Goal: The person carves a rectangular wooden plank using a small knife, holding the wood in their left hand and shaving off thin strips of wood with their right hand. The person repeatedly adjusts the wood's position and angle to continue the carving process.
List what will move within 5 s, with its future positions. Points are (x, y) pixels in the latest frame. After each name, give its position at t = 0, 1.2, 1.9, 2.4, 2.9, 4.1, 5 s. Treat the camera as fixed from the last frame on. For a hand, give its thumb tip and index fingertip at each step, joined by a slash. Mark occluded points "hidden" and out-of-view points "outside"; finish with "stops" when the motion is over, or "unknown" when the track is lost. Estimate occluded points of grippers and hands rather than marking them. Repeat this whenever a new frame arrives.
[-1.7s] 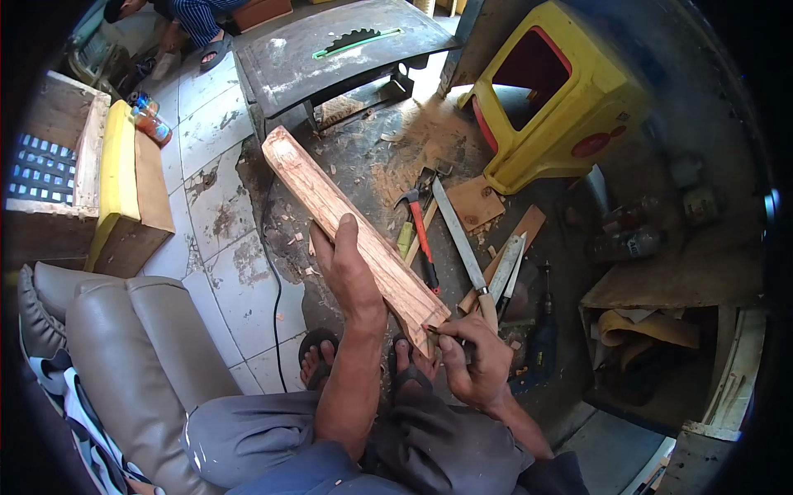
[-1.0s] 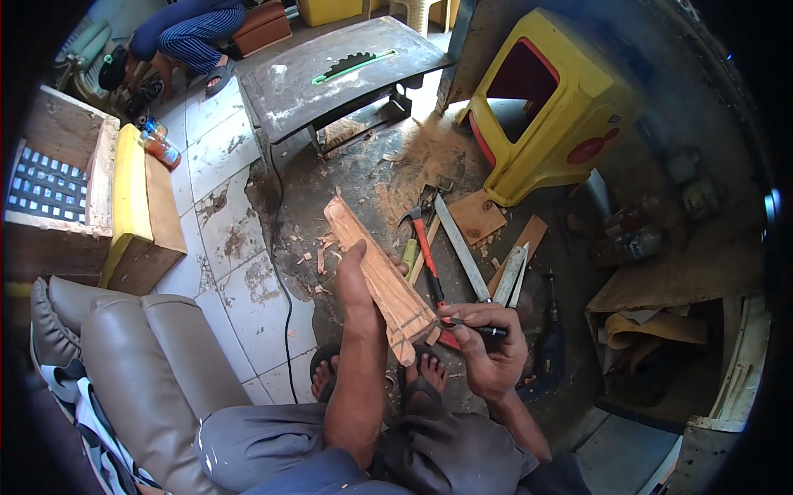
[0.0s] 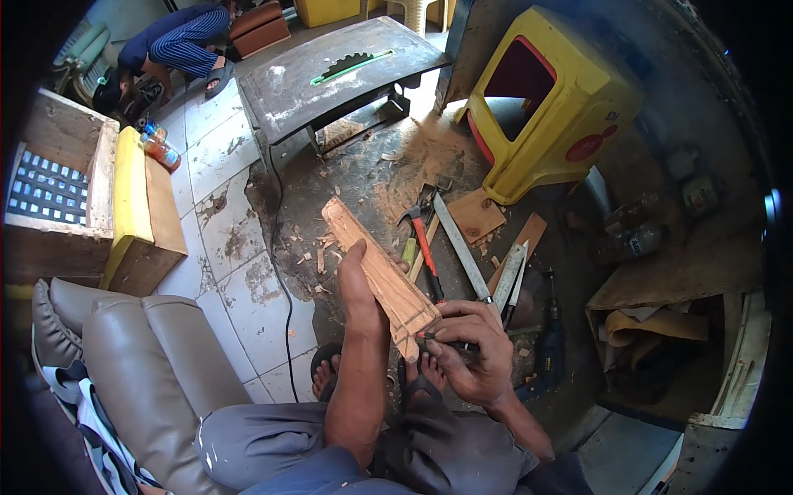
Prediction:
rectangular wooden plank: (382, 275) (382, 279) (378, 278) (379, 276) (352, 278) (347, 276) (341, 308)
small carving knife: hidden hidden hidden hidden (405, 317) (421, 310) (425, 289)
left hand: (359, 239)/(381, 249) (358, 243)/(378, 250) (353, 244)/(374, 249) (356, 242)/(376, 248) (331, 247)/(347, 243) (342, 266)/(340, 258) (348, 303)/(342, 302)
right hand: (431, 344)/(442, 332) (431, 349)/(444, 336) (429, 345)/(443, 334) (445, 331)/(456, 323) (527, 318)/(532, 307) (418, 322)/(425, 314) (429, 301)/(428, 297)

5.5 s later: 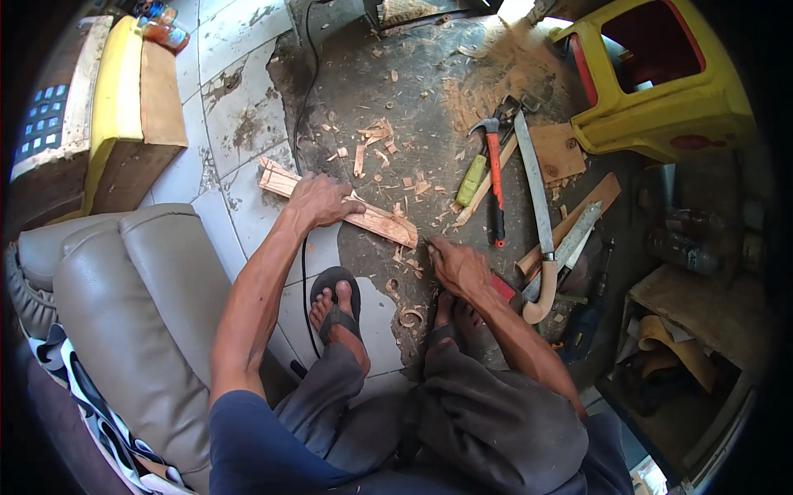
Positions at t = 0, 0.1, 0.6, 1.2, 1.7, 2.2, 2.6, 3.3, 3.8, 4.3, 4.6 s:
small carving knife: (431, 247) (424, 245) (405, 230) (395, 223) (392, 226) (398, 233) (402, 229) (404, 237) (394, 225) (398, 221) (399, 227)
right hand: (435, 251)/(435, 244) (430, 249)/(430, 244) (426, 239)/(429, 235) (429, 237)/(426, 228) (420, 241)/(422, 231) (428, 243)/(430, 235) (427, 241)/(430, 238) (429, 242)/(433, 240) (431, 247)/(431, 240) stops

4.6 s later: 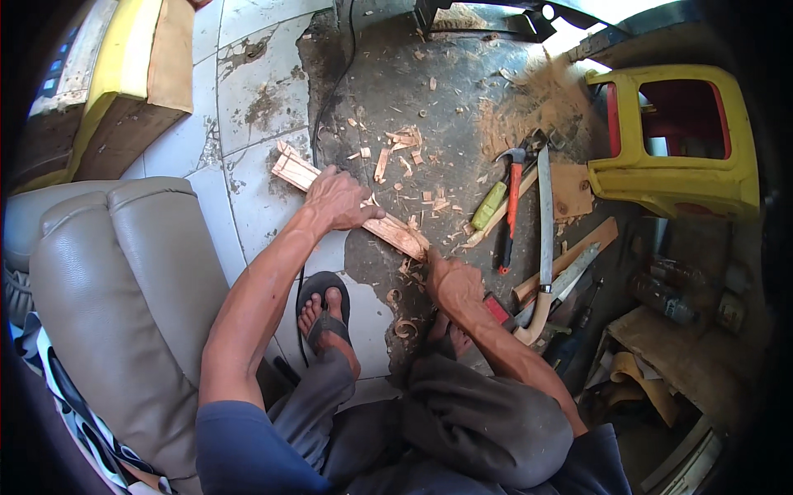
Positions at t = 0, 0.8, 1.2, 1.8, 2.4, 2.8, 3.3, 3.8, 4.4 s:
rectangular wooden plank: (351, 204) (353, 203) (350, 206) (350, 205) (350, 207) (353, 208) (352, 206) (352, 209) (359, 265)
small carving knife: (430, 251) (431, 251) (427, 252) (427, 258) (431, 262) (428, 265) (428, 258) (421, 270) (447, 243)
left hand: (381, 215)/(359, 203) (380, 211)/(359, 201) (380, 215)/(358, 204) (380, 213)/(359, 201) (382, 219)/(360, 207) (381, 217)/(359, 205) (380, 214)/(360, 203) (380, 215)/(358, 203) (378, 251)/(347, 254)
right hand: (438, 269)/(437, 259) (439, 265)/(439, 259) (436, 270)/(437, 261) (436, 271)/(435, 265) (439, 280)/(438, 269) (433, 272)/(432, 262) (436, 275)/(437, 268) (426, 265)/(427, 266) (446, 260)/(450, 240)

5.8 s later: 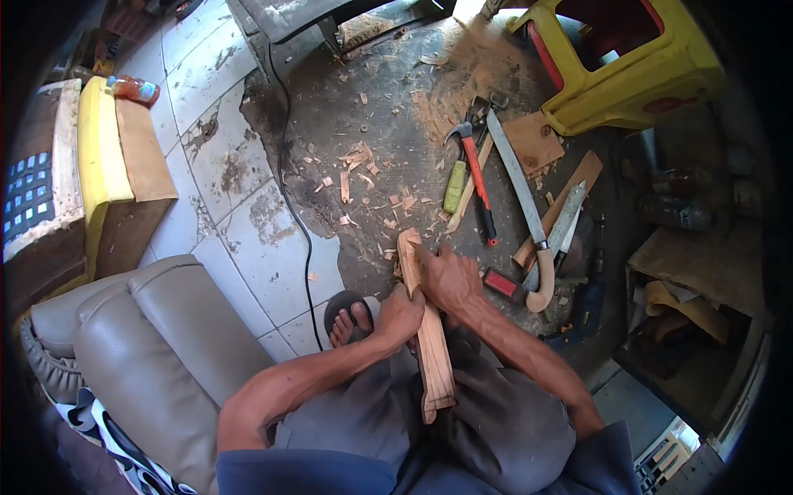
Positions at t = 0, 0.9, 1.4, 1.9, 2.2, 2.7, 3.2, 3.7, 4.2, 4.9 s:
rectangular wooden plank: (425, 324) (435, 323) (414, 280) (429, 275) (430, 279) (426, 297) (429, 296) (427, 296) (431, 304) (424, 299)
small carving knife: (421, 255) (432, 250) (425, 216) (421, 188) (408, 204) (402, 225) (409, 249) (406, 238) (408, 232) (401, 275)
left hand: (420, 286)/(407, 297) (431, 297)/(420, 292) (388, 225)/(414, 230) (380, 236)/(412, 198) (366, 227)/(406, 188) (347, 251)/(393, 189) (345, 253)/(408, 200) (345, 254)/(396, 201) (353, 256)/(414, 206) (341, 255)/(397, 210)
right hand: (427, 273)/(426, 256) (432, 264)/(436, 255) (439, 223)/(433, 219) (438, 204)/(433, 175) (429, 218)/(422, 185) (420, 241)/(414, 199) (428, 263)/(421, 218) (422, 260)/(419, 216) (426, 254)/(424, 216) (422, 278)/(415, 234)

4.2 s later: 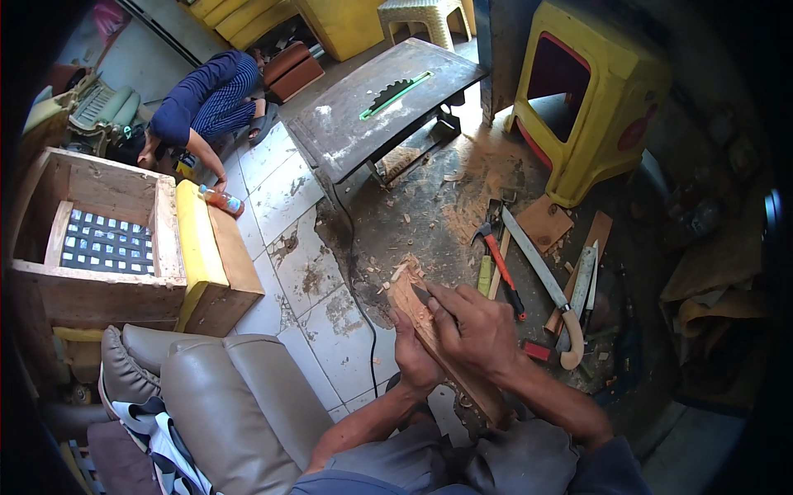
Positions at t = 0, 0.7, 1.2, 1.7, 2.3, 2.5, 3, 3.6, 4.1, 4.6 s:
rectangular wooden plank: (446, 346) (444, 346) (448, 348) (441, 336) (443, 359) (445, 359) (447, 356) (431, 338) (423, 331) (421, 330)
small carving knife: (424, 297) (424, 327) (426, 319) (471, 278) (430, 319) stops
left hand: (390, 314)/(429, 282) (385, 316)/(421, 287) (390, 314)/(425, 281) (392, 294)/(420, 278) (419, 317)/(408, 306) (419, 322)/(409, 305) (425, 324)/(416, 307) (424, 331)/(416, 315) stops
right hand: (437, 310)/(434, 286) (438, 328)/(430, 299) (438, 321)/(437, 288) (462, 305)/(469, 276) (434, 326)/(434, 315) stops

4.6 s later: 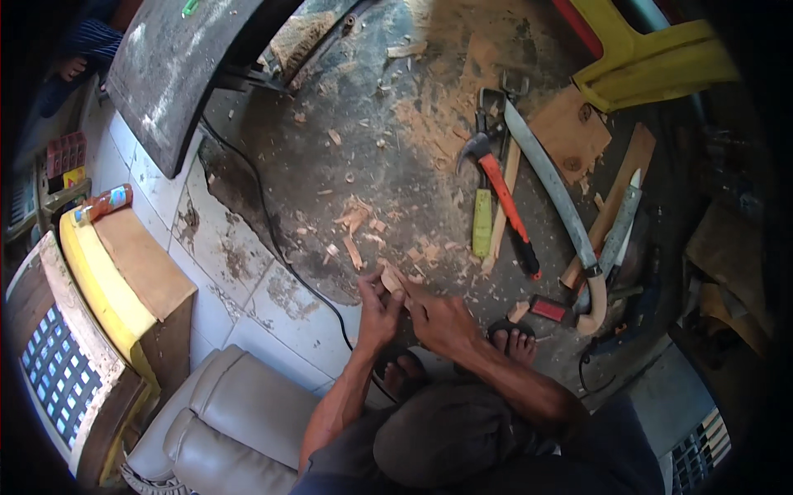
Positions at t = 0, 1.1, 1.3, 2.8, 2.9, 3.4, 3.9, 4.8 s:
small carving knife: (404, 285) (401, 282) (399, 279) (406, 292) (404, 282) (408, 296) (413, 295) (420, 304)
right hand: (412, 302)/(406, 278) (412, 299)/(403, 274) (410, 298)/(402, 276) (416, 303)/(406, 279) (415, 303)/(405, 280) (418, 307)/(410, 287) (419, 307)/(413, 286) (426, 316)/(419, 291)

